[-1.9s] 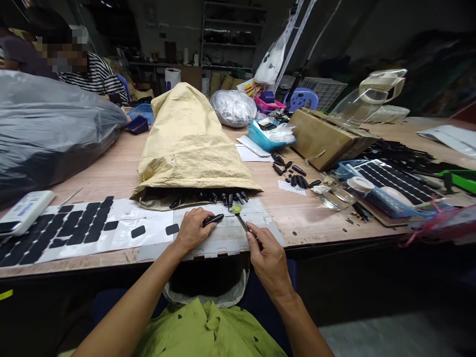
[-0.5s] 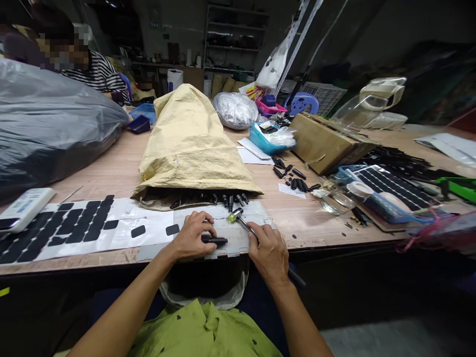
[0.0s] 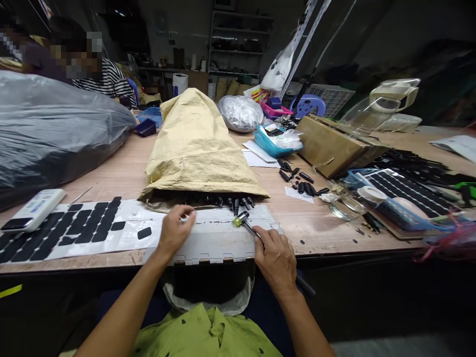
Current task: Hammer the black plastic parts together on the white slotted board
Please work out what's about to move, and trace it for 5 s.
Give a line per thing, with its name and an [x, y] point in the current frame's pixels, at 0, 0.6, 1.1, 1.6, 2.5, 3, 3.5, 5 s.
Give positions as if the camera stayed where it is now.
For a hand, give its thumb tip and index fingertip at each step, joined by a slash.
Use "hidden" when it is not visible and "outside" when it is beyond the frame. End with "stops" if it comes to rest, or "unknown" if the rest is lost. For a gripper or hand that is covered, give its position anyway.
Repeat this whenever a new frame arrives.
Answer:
black plastic part: hidden [164, 207] [222, 225] [222, 223] [222, 224] [226, 254] hidden hidden
left hand: [195, 213]/[196, 211] [170, 208]/[166, 206] [223, 226]/[221, 222] [222, 228]/[224, 223] [221, 228]/[223, 223] [223, 261]/[227, 254] [222, 282]/[223, 274] [222, 278]/[223, 273]

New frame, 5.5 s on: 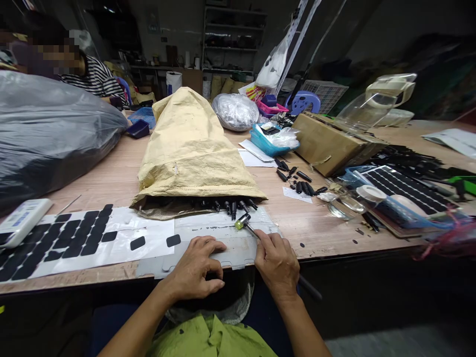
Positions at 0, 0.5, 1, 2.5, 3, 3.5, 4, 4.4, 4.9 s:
small hammer with yellow-green tip: [253, 232] [259, 238] [263, 240] [232, 245] [251, 235] stops
black plastic part: hidden hidden [235, 208] [212, 228] [215, 229] [217, 288] hidden hidden hidden
black plastic part: hidden hidden hidden hidden hidden hidden hidden [199, 205] [215, 231]
left hand: [220, 287]/[221, 283] [230, 224]/[228, 222] [234, 215]/[231, 211] [215, 232]/[216, 230] [216, 232]/[215, 229] [212, 296]/[219, 286] [208, 202]/[199, 204] [203, 211]/[199, 204] [215, 236]/[216, 230]
right hand: [264, 240]/[256, 230] [271, 248]/[267, 240] [273, 250]/[269, 242] [244, 256]/[236, 247] [262, 244]/[259, 237] stops

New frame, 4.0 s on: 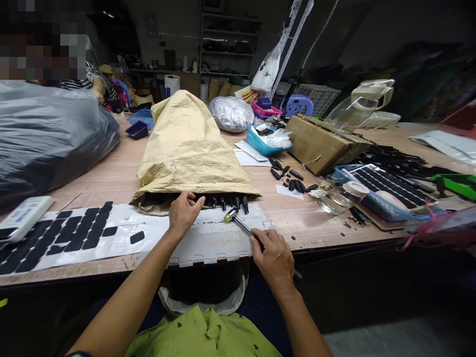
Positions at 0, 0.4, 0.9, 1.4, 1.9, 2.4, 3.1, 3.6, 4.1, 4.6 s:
small hammer with yellow-green tip: [246, 229] [246, 230] [247, 228] [238, 235] [231, 236] [245, 230] [246, 230] [246, 230] [247, 230] [253, 232]
black plastic part: hidden [197, 201] [212, 225] [211, 224] [211, 224] [211, 227] [216, 272] hidden hidden hidden
left hand: [205, 197]/[196, 200] [200, 206]/[196, 200] [212, 230]/[212, 225] [211, 228]/[212, 223] [212, 228]/[213, 224] [210, 231]/[212, 225] [213, 281]/[217, 272] [166, 200]/[161, 196] [206, 229]/[205, 225] [212, 230]/[213, 226]
right hand: [256, 237]/[252, 230] [256, 236]/[252, 230] [256, 236]/[252, 229] [247, 246]/[241, 235] [241, 247]/[235, 237] [255, 240]/[251, 231] [256, 238]/[252, 231] [256, 239]/[252, 230] [257, 238]/[253, 230] [262, 242]/[257, 232]

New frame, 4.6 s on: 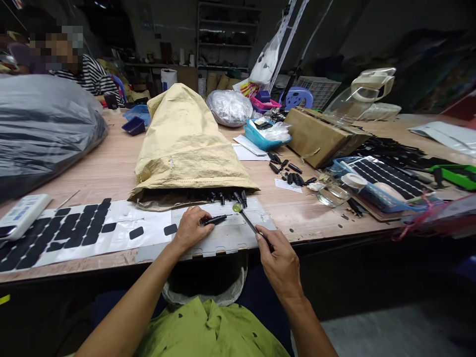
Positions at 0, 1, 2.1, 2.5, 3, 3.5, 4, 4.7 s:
small hammer with yellow-green tip: [251, 225] [229, 231] [246, 223] [246, 224] [246, 224] [250, 223] [236, 229] [245, 225]
black plastic part: hidden hidden hidden hidden [201, 215] [217, 219] stops
left hand: [211, 224]/[211, 220] [211, 224]/[213, 221] [210, 254]/[211, 243] [152, 199]/[152, 199] [201, 219]/[200, 215] [215, 223]/[215, 218] stops
right hand: [259, 235]/[254, 225] [240, 241]/[233, 232] [254, 231]/[250, 224] [254, 231]/[251, 224] [255, 231]/[251, 224] [258, 231]/[254, 224] [246, 239]/[240, 230] [254, 233]/[248, 226]

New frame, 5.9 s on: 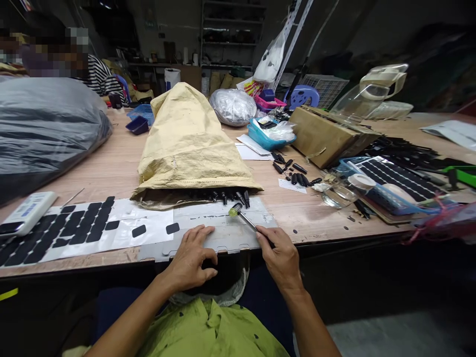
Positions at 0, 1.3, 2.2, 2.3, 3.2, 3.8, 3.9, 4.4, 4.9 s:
small hammer with yellow-green tip: [251, 225] [258, 216] [256, 219] [252, 218] [237, 230] [250, 222] [259, 222] [258, 216] [258, 216]
black plastic part: hidden [236, 206] [214, 222] [213, 223] [211, 221] [211, 222] [213, 224] [215, 240] hidden
left hand: [213, 273]/[215, 266] [235, 212]/[233, 209] [211, 224]/[214, 220] [212, 225]/[214, 219] [211, 226]/[213, 220] [211, 227]/[211, 222] [213, 229]/[211, 223] [214, 246]/[216, 241] [211, 280]/[214, 269]
right hand: [260, 232]/[256, 226] [266, 223]/[260, 220] [262, 226]/[258, 221] [260, 227]/[257, 222] [247, 241]/[240, 230] [259, 230]/[256, 223] [266, 228]/[264, 223] [264, 222]/[262, 218] [264, 222]/[263, 218]

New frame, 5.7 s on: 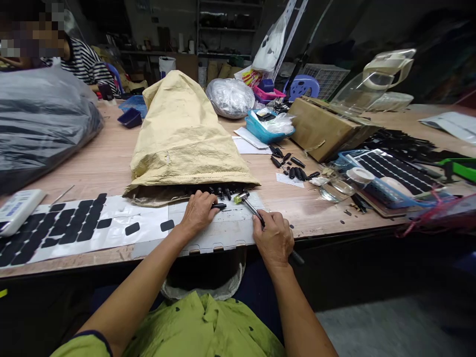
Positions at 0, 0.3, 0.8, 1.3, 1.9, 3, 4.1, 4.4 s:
small hammer with yellow-green tip: [254, 212] [253, 211] [236, 225] [229, 226] [259, 214] stops
black plastic part: [217, 206] [209, 216] [210, 216] [208, 217] [211, 219] [208, 247] hidden hidden
left hand: [218, 210]/[216, 206] [210, 220]/[210, 216] [210, 219]/[212, 214] [210, 220]/[212, 215] [211, 222]/[211, 216] [216, 252]/[216, 253] [208, 218]/[209, 208] [210, 219]/[208, 212]
right hand: [257, 217]/[258, 212] [257, 216]/[257, 212] [243, 232]/[237, 224] [237, 235]/[230, 223] [263, 218]/[262, 213] stops

